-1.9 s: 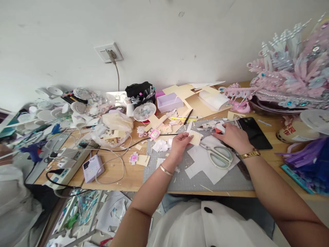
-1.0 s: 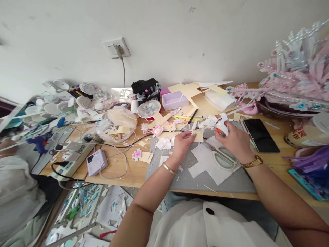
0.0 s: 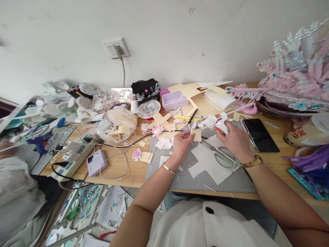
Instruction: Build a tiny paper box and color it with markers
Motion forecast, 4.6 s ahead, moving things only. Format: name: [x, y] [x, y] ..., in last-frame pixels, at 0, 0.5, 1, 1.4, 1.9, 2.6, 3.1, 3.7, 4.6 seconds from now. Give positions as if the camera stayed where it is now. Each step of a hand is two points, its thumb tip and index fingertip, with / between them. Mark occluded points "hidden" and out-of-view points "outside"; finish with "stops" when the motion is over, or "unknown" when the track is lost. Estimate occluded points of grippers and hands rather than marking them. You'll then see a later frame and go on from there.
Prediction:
small cream paper box piece with white trim: [196, 135] [196, 134] [194, 133] [194, 132] [193, 132] [197, 131] [202, 136] stops
white hot glue gun with orange trigger: [222, 126] [222, 125] [224, 125] [225, 124] [226, 123] [233, 122] [231, 127] stops
left hand: [196, 133]/[193, 133] [195, 133]/[193, 132] [193, 132]/[190, 131] [192, 131]/[190, 130] [192, 131]/[190, 130] [195, 131]/[192, 130] [200, 135]/[196, 133] [203, 138]/[200, 135] [204, 136]/[199, 134]
right hand: [218, 131]/[222, 125] [219, 130]/[222, 124] [220, 130]/[223, 123] [221, 129]/[224, 123] [222, 129]/[225, 122] [223, 128]/[233, 123] [222, 126]/[224, 125] [215, 136]/[212, 135] [213, 136]/[210, 136]

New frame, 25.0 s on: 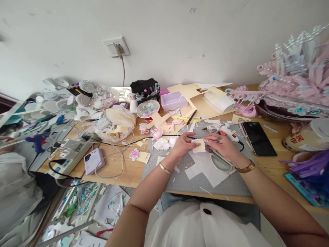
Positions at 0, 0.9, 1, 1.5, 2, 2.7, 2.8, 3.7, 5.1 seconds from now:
small cream paper box piece with white trim: [199, 145] [197, 142] [197, 140] [189, 134] [189, 134] [190, 134] [190, 134] [193, 136] [199, 144]
white hot glue gun with orange trigger: [228, 132] [228, 132] [228, 130] [228, 129] [220, 127] [217, 126] [217, 126] [227, 128] [228, 132]
left hand: [203, 145]/[195, 136] [202, 142]/[193, 134] [200, 139]/[191, 134] [190, 132]/[180, 129] [190, 133]/[180, 128] [190, 133]/[180, 128] [190, 133]/[181, 128] [193, 133]/[184, 128] [203, 144]/[194, 131]
right hand: [204, 141]/[201, 141] [211, 133]/[206, 134] [220, 129]/[219, 126] [221, 133]/[230, 133] [212, 133]/[221, 127] [214, 132]/[219, 124] [214, 132]/[219, 124] [220, 131]/[228, 130] [207, 140]/[205, 139]

